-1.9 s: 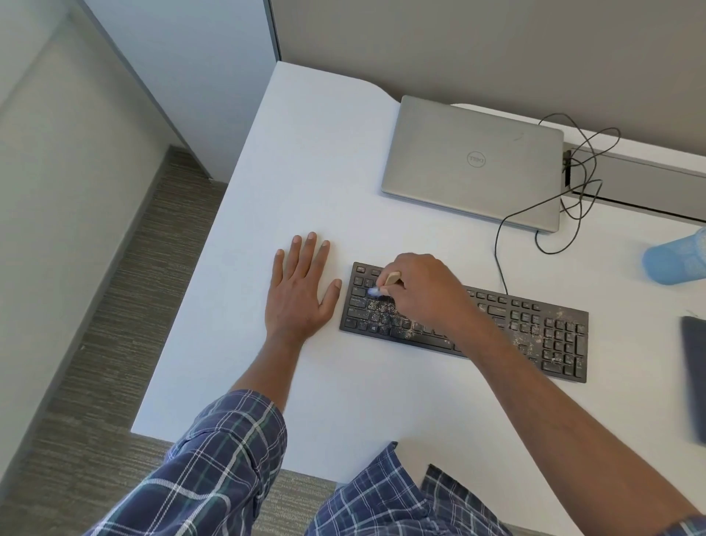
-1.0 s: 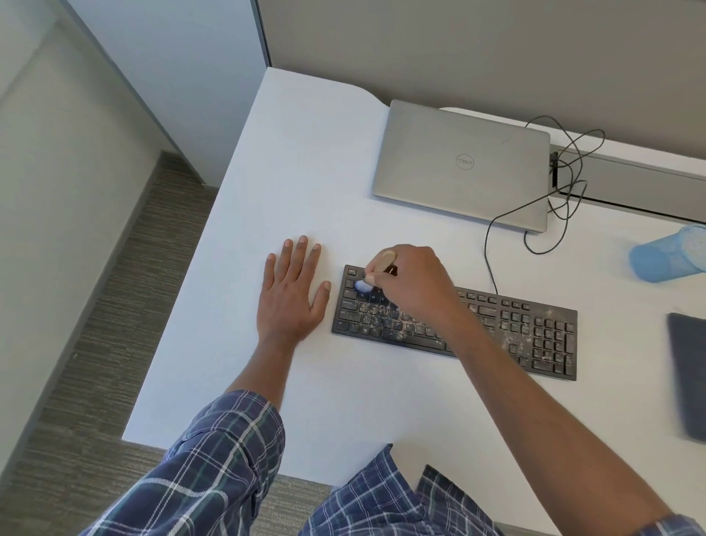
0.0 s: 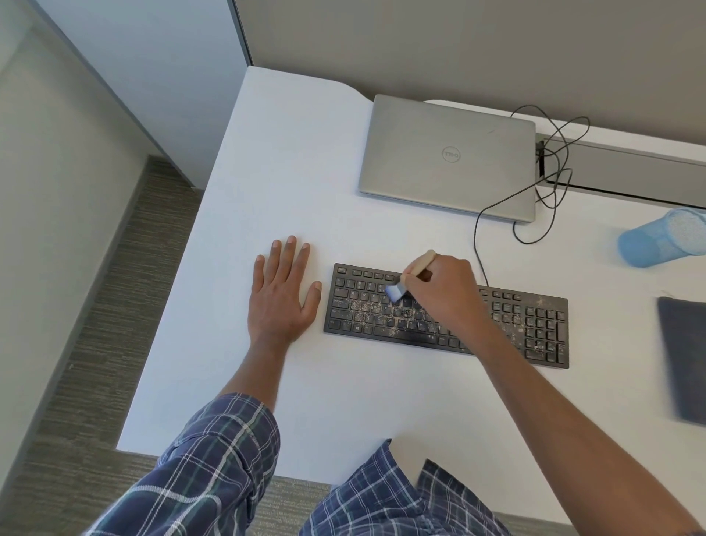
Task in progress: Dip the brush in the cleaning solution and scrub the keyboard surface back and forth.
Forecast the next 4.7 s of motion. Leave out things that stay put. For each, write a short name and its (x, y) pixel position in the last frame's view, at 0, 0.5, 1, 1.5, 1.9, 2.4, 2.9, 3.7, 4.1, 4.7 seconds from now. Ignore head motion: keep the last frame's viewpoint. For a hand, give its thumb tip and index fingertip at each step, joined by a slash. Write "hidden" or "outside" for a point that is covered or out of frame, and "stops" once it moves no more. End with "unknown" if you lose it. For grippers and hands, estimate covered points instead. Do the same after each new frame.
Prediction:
small wooden-handled brush with blue bristles: (410, 275) (432, 274) (453, 285) (418, 278) (457, 291) (433, 292) (482, 298) (494, 296) (472, 299) (523, 306)
right hand: (416, 277)/(408, 286) (432, 273)/(424, 284) (456, 286)/(447, 291) (411, 281)/(410, 284) (456, 294)/(453, 298) (432, 295)/(429, 295) (482, 301)/(474, 303) (501, 302)/(490, 305) (473, 302)/(466, 304) (532, 310)/(521, 312)

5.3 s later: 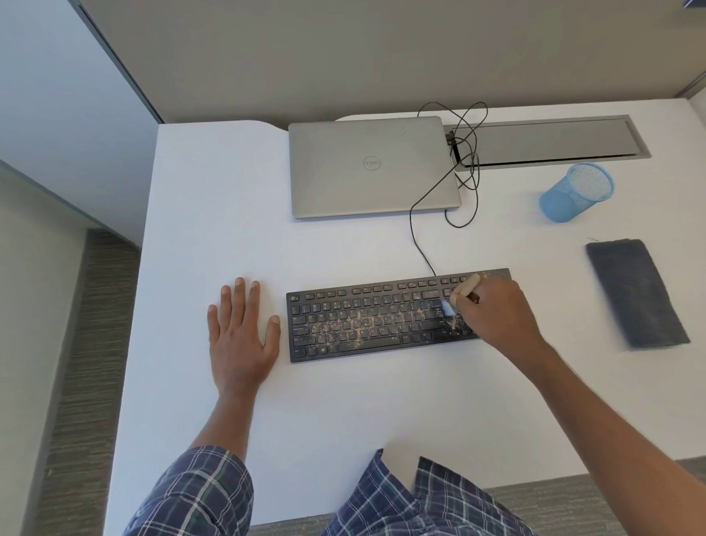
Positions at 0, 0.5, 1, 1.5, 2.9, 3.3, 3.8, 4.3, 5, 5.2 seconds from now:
small wooden-handled brush with blue bristles: (460, 294) (455, 283) (457, 282) (451, 311) (441, 293) (442, 294) (456, 291) (456, 296) (450, 293) (443, 289)
right hand: (465, 295)/(462, 311) (453, 285)/(448, 293) (458, 281)/(450, 294) (456, 316)/(442, 320) (445, 291)/(444, 309) (445, 298)/(439, 300) (466, 296)/(454, 302) (464, 300)/(451, 304) (460, 301)/(448, 305) (449, 293)/(440, 299)

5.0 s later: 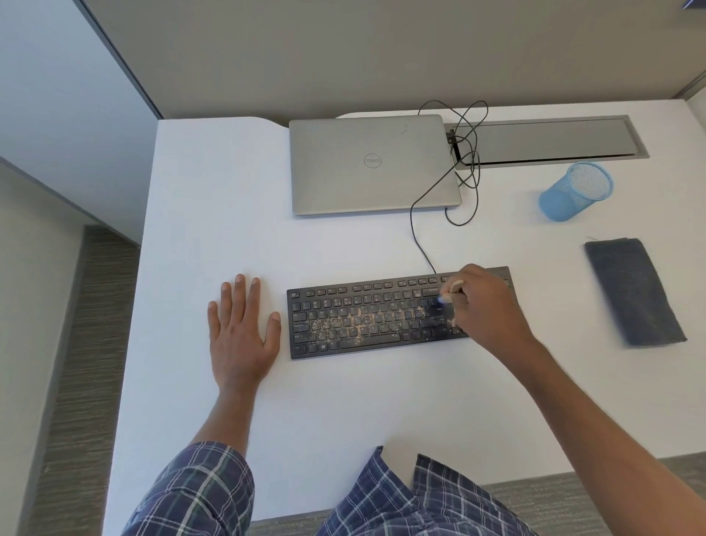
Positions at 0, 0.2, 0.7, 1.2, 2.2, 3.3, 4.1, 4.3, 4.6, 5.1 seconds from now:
small wooden-handled brush with blue bristles: (450, 291) (444, 287) (453, 290) (445, 294) (444, 294) (433, 301) (442, 290) (434, 283) (442, 297) (437, 293)
right hand: (460, 299)/(449, 303) (449, 291)/(440, 297) (465, 294)/(456, 302) (455, 303)/(444, 309) (443, 296)/(438, 297) (431, 298)/(427, 307) (439, 287)/(434, 296) (431, 284)/(428, 292) (438, 297)/(434, 305) (435, 293)/(431, 301)

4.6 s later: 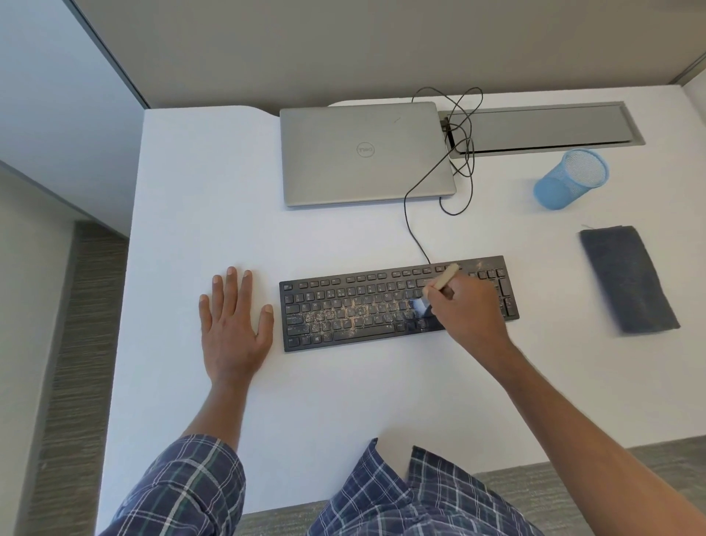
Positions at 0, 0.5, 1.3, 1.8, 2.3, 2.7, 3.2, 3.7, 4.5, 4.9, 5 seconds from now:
small wooden-handled brush with blue bristles: (436, 287) (431, 283) (427, 278) (428, 296) (423, 295) (429, 280) (421, 284) (418, 288) (400, 285) (412, 258) (408, 269)
right hand: (432, 287)/(428, 295) (429, 283)/(425, 291) (431, 274)/(429, 289) (442, 301)/(425, 302) (431, 300)/(414, 297) (439, 286)/(422, 286) (421, 289)/(413, 291) (415, 289)/(414, 294) (401, 286)/(396, 289) (407, 261)/(406, 267) (406, 268)/(406, 275)

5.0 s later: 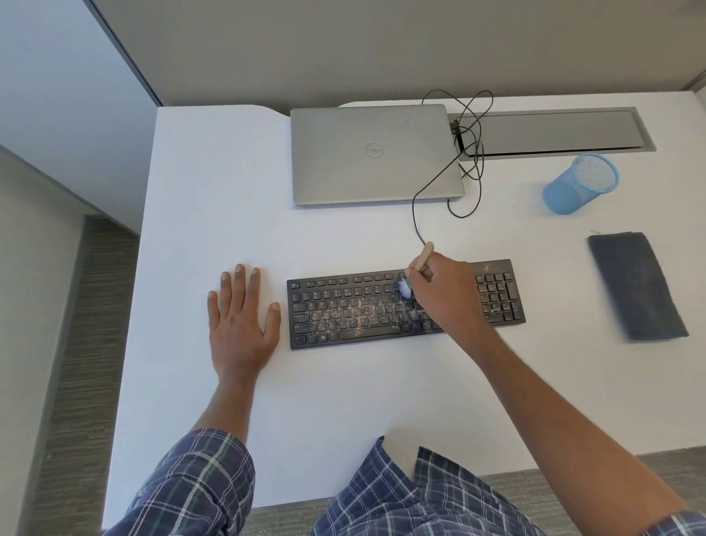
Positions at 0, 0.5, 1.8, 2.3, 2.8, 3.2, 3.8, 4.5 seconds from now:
small wooden-handled brush with blue bristles: (416, 270) (416, 270) (398, 282) (401, 278) (415, 276) (411, 296) (418, 298) (429, 286)
right hand: (414, 269)/(414, 276) (414, 271)/(414, 279) (406, 284)/(401, 294) (409, 286)/(394, 285) (422, 281)/(407, 284) (409, 302)/(401, 301) (414, 305)/(405, 307) (422, 290)/(418, 289)

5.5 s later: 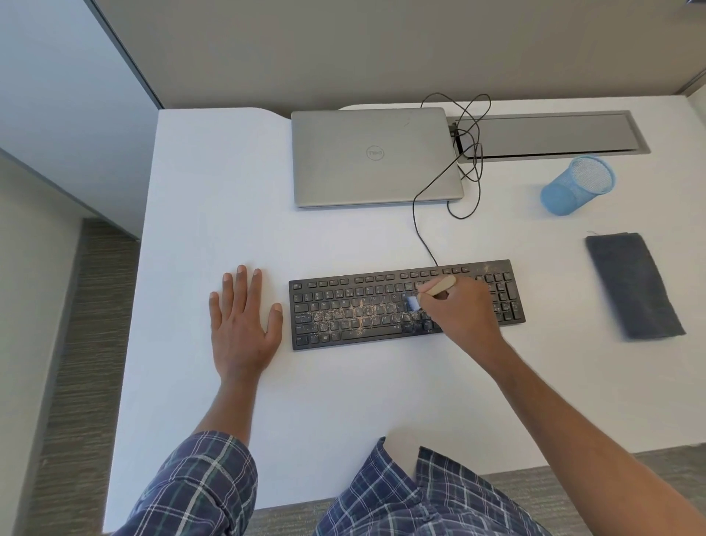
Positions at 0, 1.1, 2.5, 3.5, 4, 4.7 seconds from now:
small wooden-handled brush with blue bristles: (430, 292) (438, 286) (417, 281) (404, 284) (394, 284) (396, 284)
right hand: (428, 294)/(421, 294) (428, 298)/(424, 302) (408, 290)/(404, 299) (396, 292)/(395, 303) (390, 291)/(388, 302) (394, 293)/(388, 299)

